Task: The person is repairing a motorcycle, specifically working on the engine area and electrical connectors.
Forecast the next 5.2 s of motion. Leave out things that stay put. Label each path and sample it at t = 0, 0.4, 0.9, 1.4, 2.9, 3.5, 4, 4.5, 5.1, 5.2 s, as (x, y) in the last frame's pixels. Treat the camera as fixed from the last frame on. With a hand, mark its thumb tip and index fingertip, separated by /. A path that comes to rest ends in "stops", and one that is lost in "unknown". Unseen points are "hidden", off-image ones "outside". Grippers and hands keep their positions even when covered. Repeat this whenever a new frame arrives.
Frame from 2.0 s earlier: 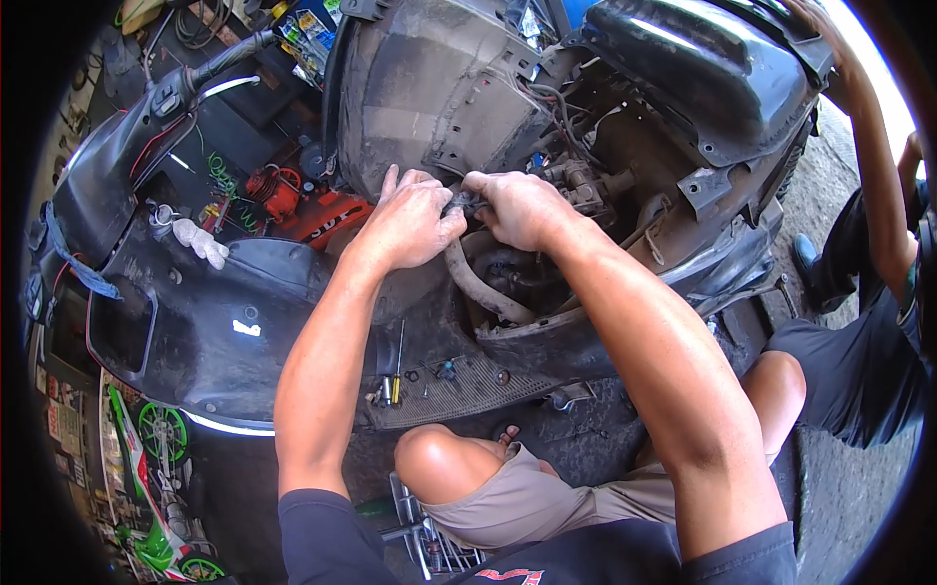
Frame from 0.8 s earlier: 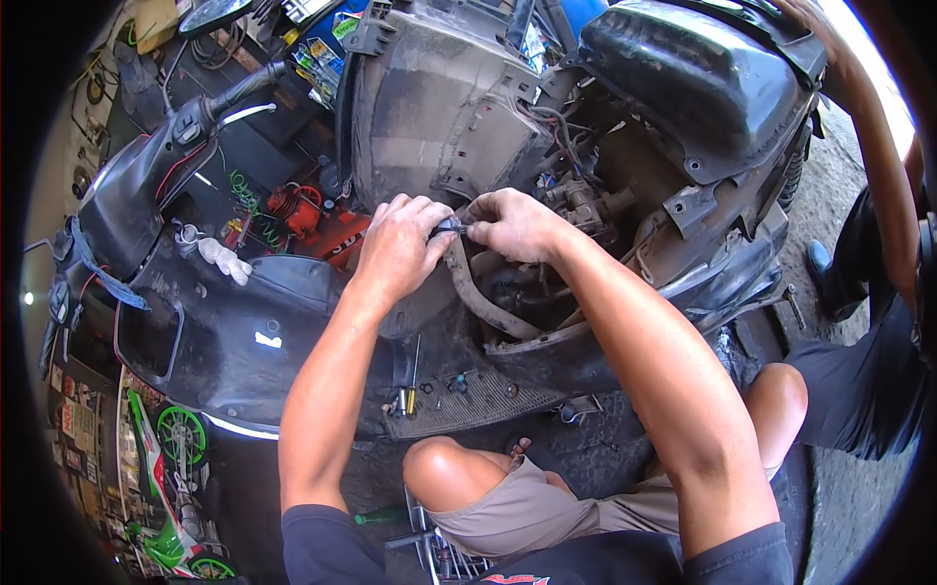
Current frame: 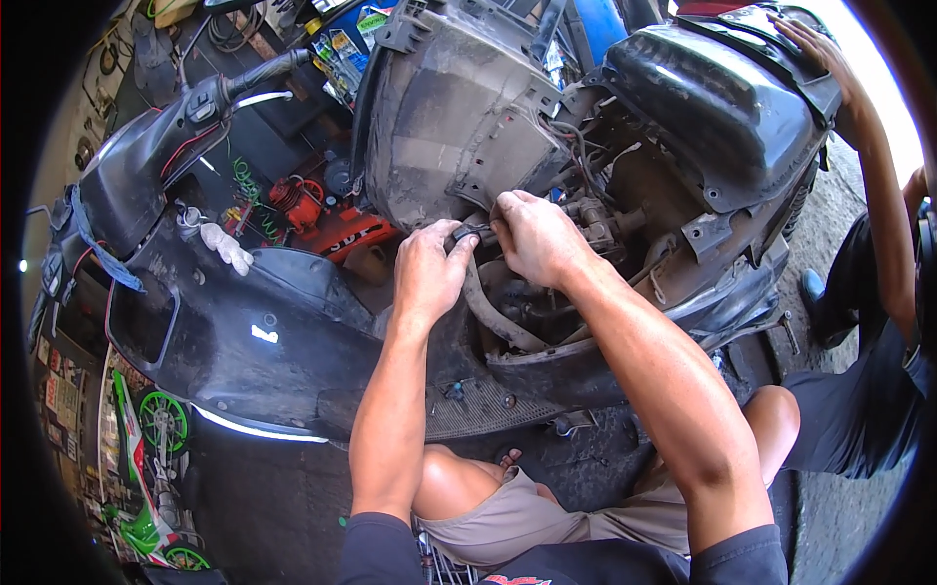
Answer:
small black electrical connector: (463, 234) (473, 231) (478, 236) (464, 229) hidden (517, 223) (487, 206) (508, 202) (517, 207) (495, 203)
left hand: (469, 240)/(460, 229) (476, 241)/(467, 223) (477, 248)/(475, 225) (469, 235)/(466, 224) (517, 195)/(524, 213) (523, 243)/(506, 200) (493, 217)/(489, 209) (512, 211)/(515, 221) (524, 217)/(509, 205) (509, 207)/(501, 207)
right hand: (501, 224)/(505, 218) (507, 204)/(514, 207) (500, 197)/(512, 198) (498, 222)/(498, 214) (513, 248)/(521, 243) (502, 206)/(512, 217) (510, 208)/(514, 212) (524, 245)/(526, 233) (521, 188)/(533, 192) (525, 193)/(538, 198)

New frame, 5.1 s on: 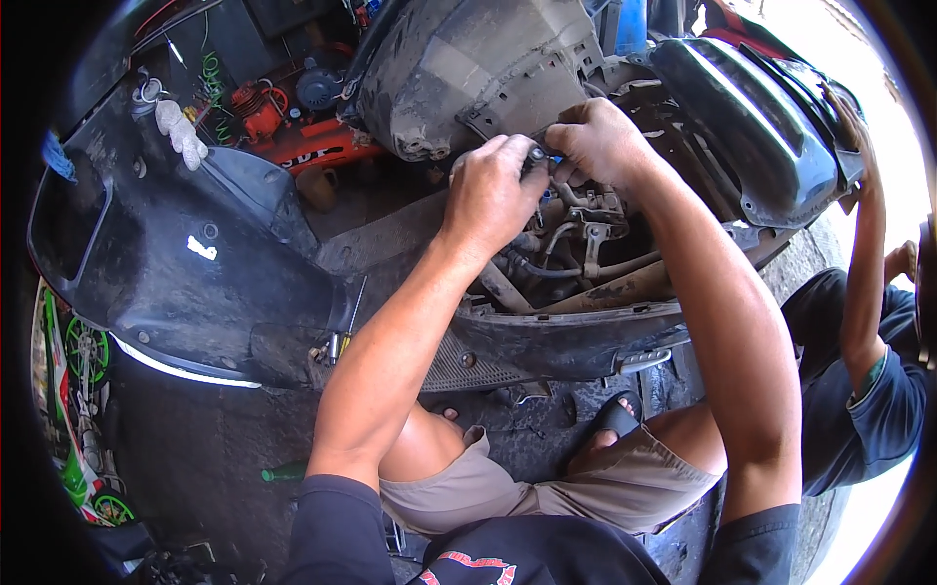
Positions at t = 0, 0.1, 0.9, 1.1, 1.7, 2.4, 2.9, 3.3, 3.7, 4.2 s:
small black electrical connector: (534, 154) (509, 143) (513, 164) (514, 191) (523, 212) (528, 217) (520, 208) (520, 189) (513, 183) (513, 183)
tiny white connector insert: hidden hidden (513, 163) (510, 194) (518, 219) (524, 225) (513, 216) (514, 196) hidden hidden
left hand: (540, 166)/(526, 149) (526, 151)/(514, 150) (524, 184)/(519, 167) (518, 210)/(521, 183) (521, 231)/(522, 201) (524, 235)/(527, 205) (518, 230)/(517, 200) (512, 220)/(504, 175) (304, 299)/(308, 298) (348, 499)/(345, 500)
right hand: (549, 135)/(554, 144) (551, 141)/(557, 151) (552, 430)/(563, 429) (558, 445)/(561, 444) (564, 442)/(563, 436) (559, 433)/(557, 429) (561, 443)/(559, 440) (564, 442)/(559, 436) (565, 465)/(565, 453) (559, 443)/(563, 439)

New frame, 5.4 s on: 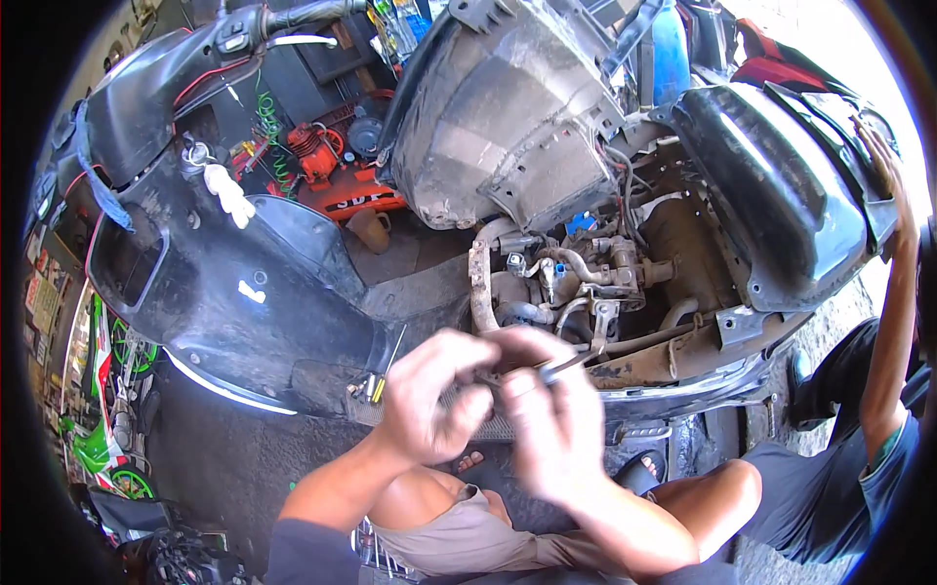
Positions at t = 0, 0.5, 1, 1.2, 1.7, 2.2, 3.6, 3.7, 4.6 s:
small black electrical connector: (515, 262) (523, 280) (526, 293) (527, 292) (532, 296) (534, 298) (529, 296) (533, 296) (520, 291)
black and yellow handled screwdriver: (545, 374) (599, 363) (555, 338) (554, 336) (558, 335) hidden (562, 309) (561, 307) (589, 346)
tiny white connector insert: (515, 262) (523, 278) (526, 292) (527, 290) (533, 295) hidden (529, 296) (533, 296) (546, 332)
left hand: (484, 373)/(480, 339) (498, 269)/(529, 266) (511, 274)/(535, 287) (511, 268)/(537, 289) (521, 269)/(541, 293) (529, 271)/(545, 303) (519, 279)/(540, 286) (520, 277)/(541, 281) (510, 270)/(530, 280)
right hand: (508, 383)/(512, 333) (598, 375)/(602, 349) (563, 372)/(555, 328) (565, 366)/(555, 324) (567, 364)/(559, 324) (557, 366)/(548, 315) (544, 307)/(551, 289) (540, 306)/(549, 293) (552, 341)/(560, 337)

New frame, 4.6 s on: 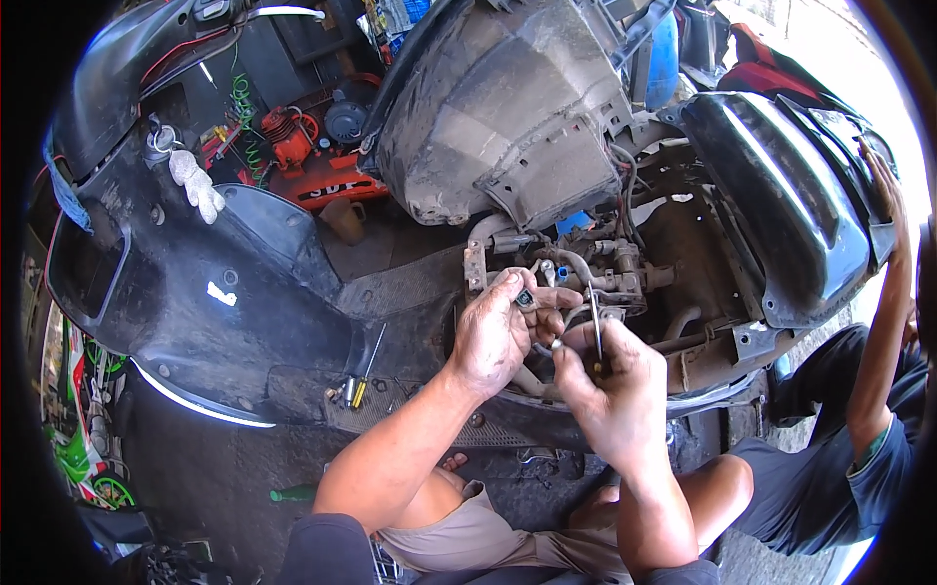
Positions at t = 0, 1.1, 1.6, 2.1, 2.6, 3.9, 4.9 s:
small black electrical connector: (524, 298) (520, 276) (520, 276) (520, 276) (520, 276) (504, 286) (494, 287)
black and yellow handled screwdriver: (599, 358) (391, 348) (379, 338) (446, 362) (617, 392) (592, 402) (583, 402)
left hand: (510, 274)/(532, 286) (306, 290)/(321, 289) (304, 302)/(316, 302) (423, 320)/(434, 315) (497, 348)/(525, 366) (515, 300)/(481, 253) (505, 293)/(505, 262)
right hand: (561, 353)/(568, 348) (391, 360)/(396, 352) (378, 356)/(380, 347) (445, 384)/(445, 328) (584, 408)/(589, 359) (585, 430)/(602, 420) (580, 436)/(594, 421)

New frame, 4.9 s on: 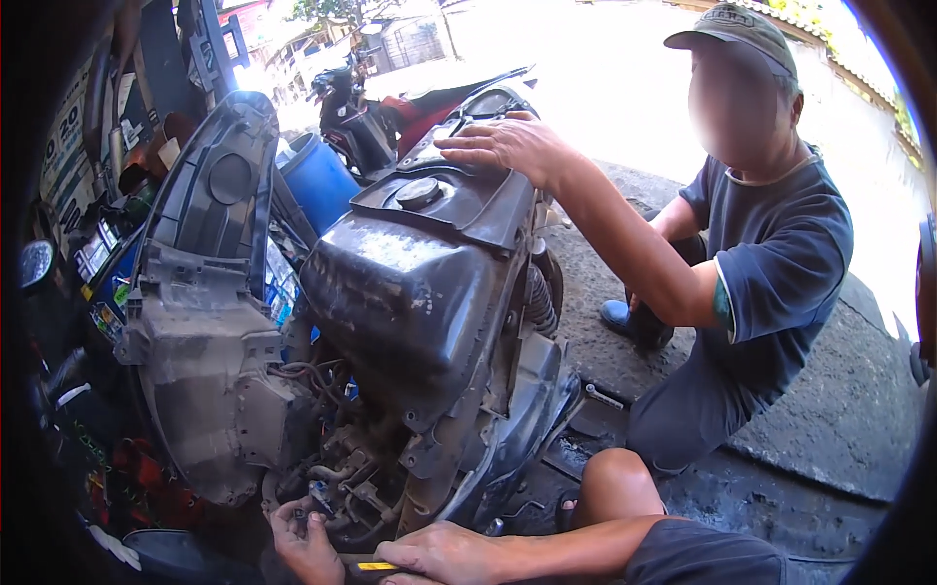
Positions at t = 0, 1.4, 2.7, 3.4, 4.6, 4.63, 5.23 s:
small black electrical connector: (299, 519) (293, 522) (288, 509) (307, 516) (330, 494) (329, 491) (326, 517)
black and yellow handled screwdriver: (372, 566) (369, 567) (367, 566) hidden (441, 555) stops
left hand: (313, 516)/(295, 496) (310, 516)/(295, 507) (299, 501)/(288, 497) (319, 514)/(301, 499) (337, 506)/(316, 485) (346, 497)/(327, 477) (342, 519)/(318, 501)
right hand: outside/(398, 569) outside/(398, 569) outside/(396, 567) outside (430, 577)/(413, 558) (440, 563)/(422, 546) (431, 570)/(417, 560)

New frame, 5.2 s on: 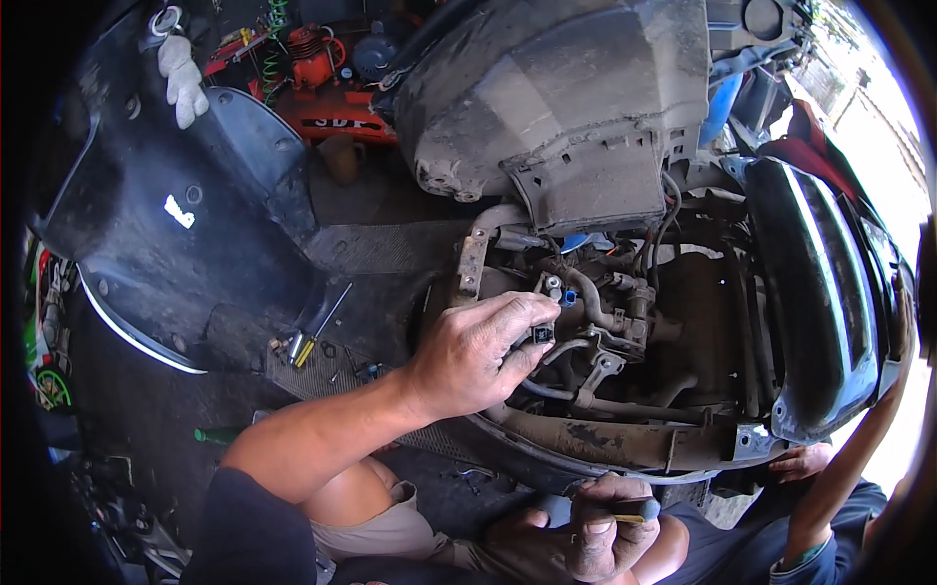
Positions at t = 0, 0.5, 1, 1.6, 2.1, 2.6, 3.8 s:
small black electrical connector: (542, 333) (527, 338) (521, 343) (515, 331) (501, 286) (483, 255) (489, 269)
black and yellow handled screwdriver: (627, 510) (618, 505) (612, 505) (605, 502) (593, 501) (577, 501) (573, 495)
left hand: (542, 349)/(555, 311) (535, 343)/(546, 309) (533, 348)/(542, 313) (522, 342)/(531, 306) (513, 299)/(508, 271) (463, 245)/(483, 245) (472, 268)/(487, 248)
right hand: (587, 511)/(583, 485) (578, 510)/(577, 485) (574, 509)/(575, 478) (568, 508)/(572, 476) (565, 502)/(572, 475) (554, 501)/(564, 471) (541, 496)/(561, 472)

